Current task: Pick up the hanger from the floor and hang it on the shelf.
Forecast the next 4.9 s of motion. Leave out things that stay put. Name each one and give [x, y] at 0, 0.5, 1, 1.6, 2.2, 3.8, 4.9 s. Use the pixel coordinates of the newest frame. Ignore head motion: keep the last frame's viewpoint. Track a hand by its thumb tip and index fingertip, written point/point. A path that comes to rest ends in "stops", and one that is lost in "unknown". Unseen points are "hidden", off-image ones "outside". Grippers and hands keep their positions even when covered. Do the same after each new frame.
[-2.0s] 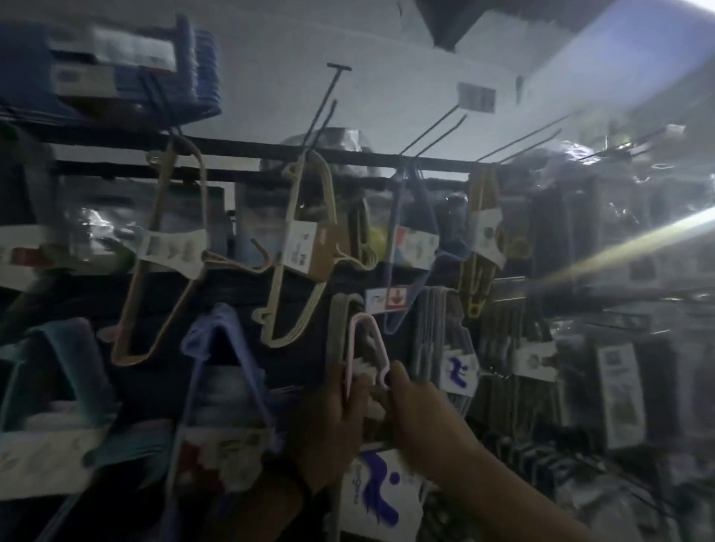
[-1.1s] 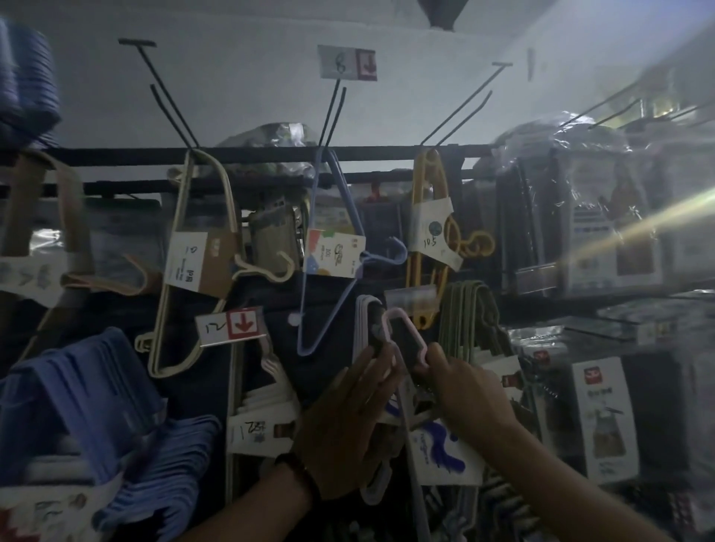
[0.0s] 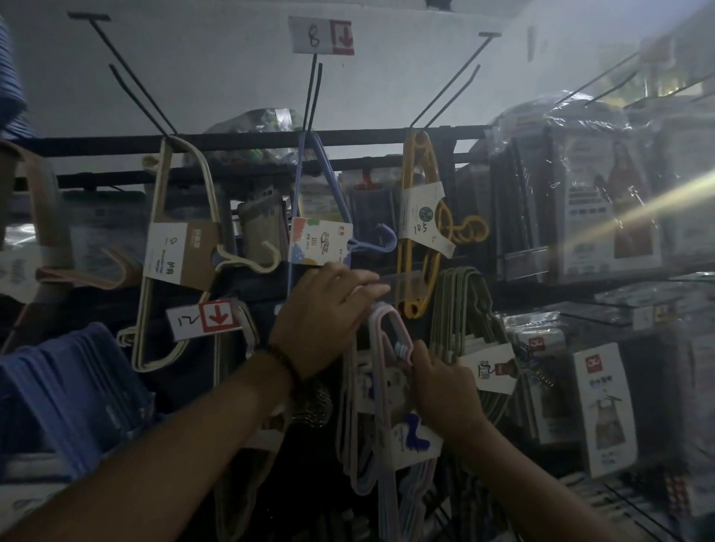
pale pink hanger pack with purple logo: [404, 434] [410, 422] [389, 399] [352, 422] hidden hidden hidden
left hand: [369, 302]/[377, 279] [370, 266]/[372, 261] [363, 305]/[372, 290] outside unknown
right hand: [401, 364]/[412, 359] [405, 350]/[415, 343] [387, 335]/[393, 324] [233, 514]/[245, 499] unknown

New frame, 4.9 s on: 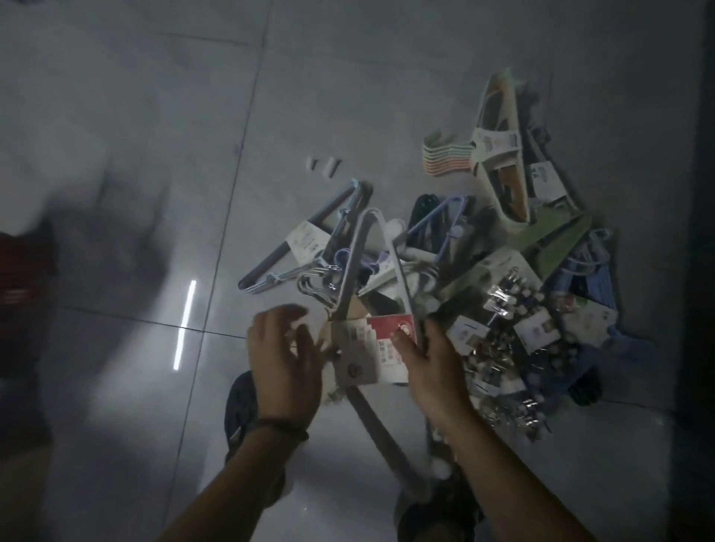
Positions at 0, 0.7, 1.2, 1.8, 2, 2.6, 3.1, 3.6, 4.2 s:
gray hanger pack with red and white label: [378, 349] [339, 331] [340, 343] [245, 313] hidden hidden hidden hidden hidden
gray hanger pack with brown and white label: [338, 318] [322, 361] [322, 372] [243, 328] [253, 187] hidden hidden hidden hidden
left hand: [307, 329]/[305, 312] [319, 347]/[324, 339] [324, 362]/[334, 350] [219, 321]/[198, 271] unknown
right hand: [394, 333]/[400, 325] [341, 326]/[377, 331] [345, 339]/[362, 340] [255, 304]/[346, 183] unknown

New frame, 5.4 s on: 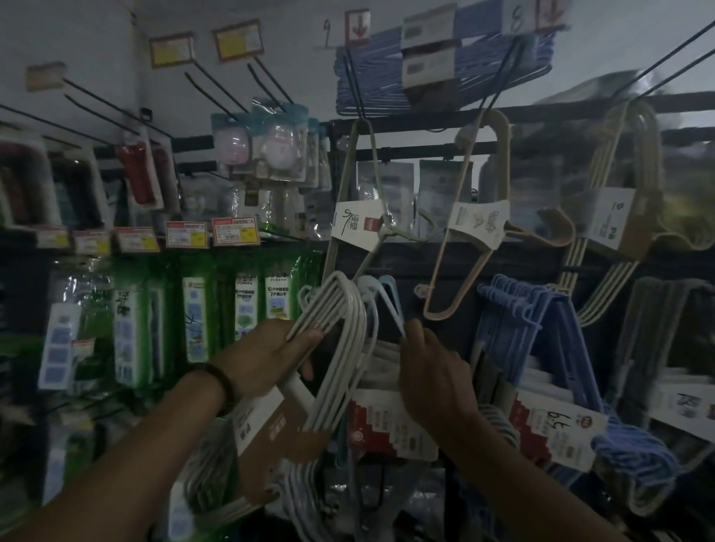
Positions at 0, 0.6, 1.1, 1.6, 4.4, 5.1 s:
gray hanger pack with red and white label: [389, 425] [386, 399] hidden hidden [380, 492] hidden
gray hanger pack with brown and white label: [279, 430] [285, 447] [453, 411] [683, 330] hidden hidden
left hand: [317, 325]/[312, 367] [316, 326]/[328, 345] [445, 282]/[447, 301] [645, 201]/[637, 228] outside unknown
right hand: [403, 345]/[405, 340] [402, 348]/[410, 346] [474, 299]/[494, 315] outside outside outside

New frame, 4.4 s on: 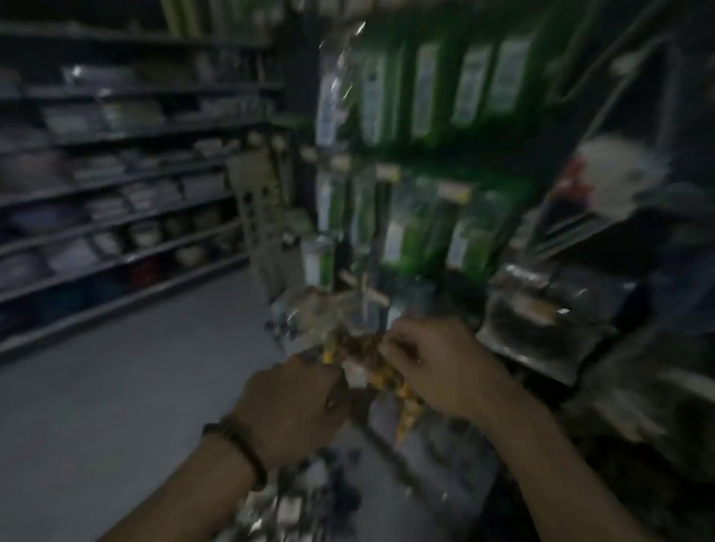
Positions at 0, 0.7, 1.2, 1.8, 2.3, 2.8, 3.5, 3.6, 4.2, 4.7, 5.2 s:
blue hanger pack with colorful label: hidden [303, 470] [303, 470] [303, 468] [308, 450] [304, 458] [206, 536] outside outside outside outside
blue hanger pack with label marked 8: hidden outside outside outside outside outside outside outside outside outside [190, 499]
bundle of metal clip hangers: hidden [260, 481] [279, 527] outside outside outside outside stops
green hanger pack with white label: hidden [256, 494] [256, 494] [254, 508] [257, 522] stops
left hand: [361, 400]/[342, 397] [248, 516]/[247, 523] [302, 510]/[298, 481] [301, 531]/[295, 499] [302, 522]/[299, 509] [311, 514]/[309, 519] [213, 541]/outside outside outside outside outside
right hand: [380, 344]/[386, 358] [290, 474]/[299, 481] [323, 484]/[329, 491] [315, 468]/[321, 475] [323, 450]/[330, 451] [324, 456]/[327, 468] [235, 524]/[240, 537] [227, 525]/[232, 541] outside outside/[177, 539] [182, 504]/[187, 488]

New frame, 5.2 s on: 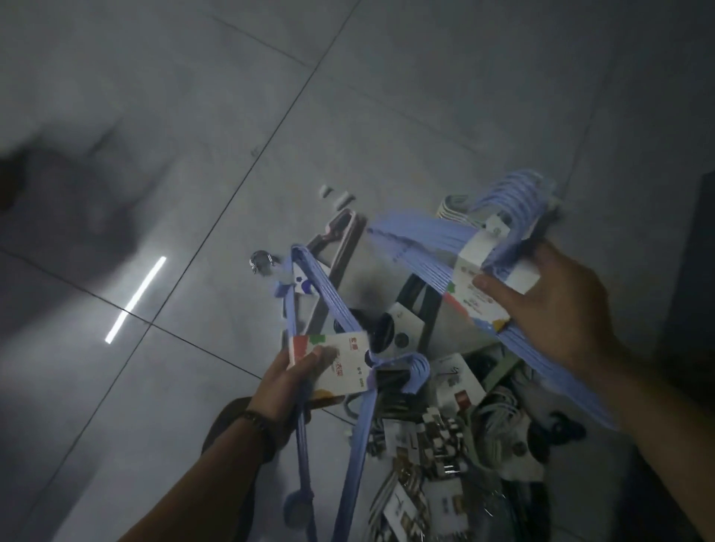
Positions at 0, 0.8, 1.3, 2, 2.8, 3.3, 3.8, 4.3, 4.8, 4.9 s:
blue hanger pack with colorful label: [332, 367] [372, 414] [385, 407] [427, 409] hidden hidden hidden hidden hidden hidden
blue hanger pack with label marked 8: [486, 285] [389, 364] [398, 366] [418, 387] hidden hidden hidden hidden hidden hidden
left hand: [329, 356]/[327, 350] [347, 337]/[373, 367] [386, 360]/[390, 376] [430, 397]/[414, 382] unknown
right hand: [478, 279]/[504, 264] [456, 374]/[437, 356] [464, 389]/[456, 397] [525, 417]/[524, 389] unknown

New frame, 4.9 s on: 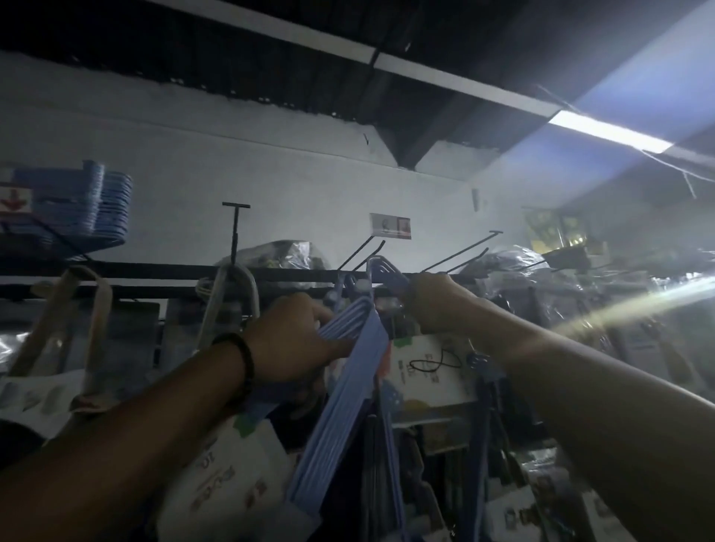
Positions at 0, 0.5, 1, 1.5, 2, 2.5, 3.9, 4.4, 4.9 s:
blue hanger pack with colorful label: [229, 481] [319, 419] [326, 402] [322, 410] [347, 370] [412, 361] [390, 366] [362, 435] hidden
blue hanger pack with label marked 8: [430, 374] [422, 348] [405, 346] [364, 371] [397, 362] hidden hidden hidden hidden
left hand: [374, 342]/[343, 354] [397, 300]/[375, 303] [388, 292]/[378, 297] [340, 299]/[335, 309] [335, 273]/[329, 280] [379, 297]/[367, 261] [377, 348]/[370, 335] unknown
right hand: [410, 296]/[410, 290] [407, 260]/[418, 275] [401, 258]/[405, 272] [369, 318]/[371, 310] [356, 275]/[364, 297] [406, 290]/[413, 289] [385, 286]/[399, 296] outside unknown

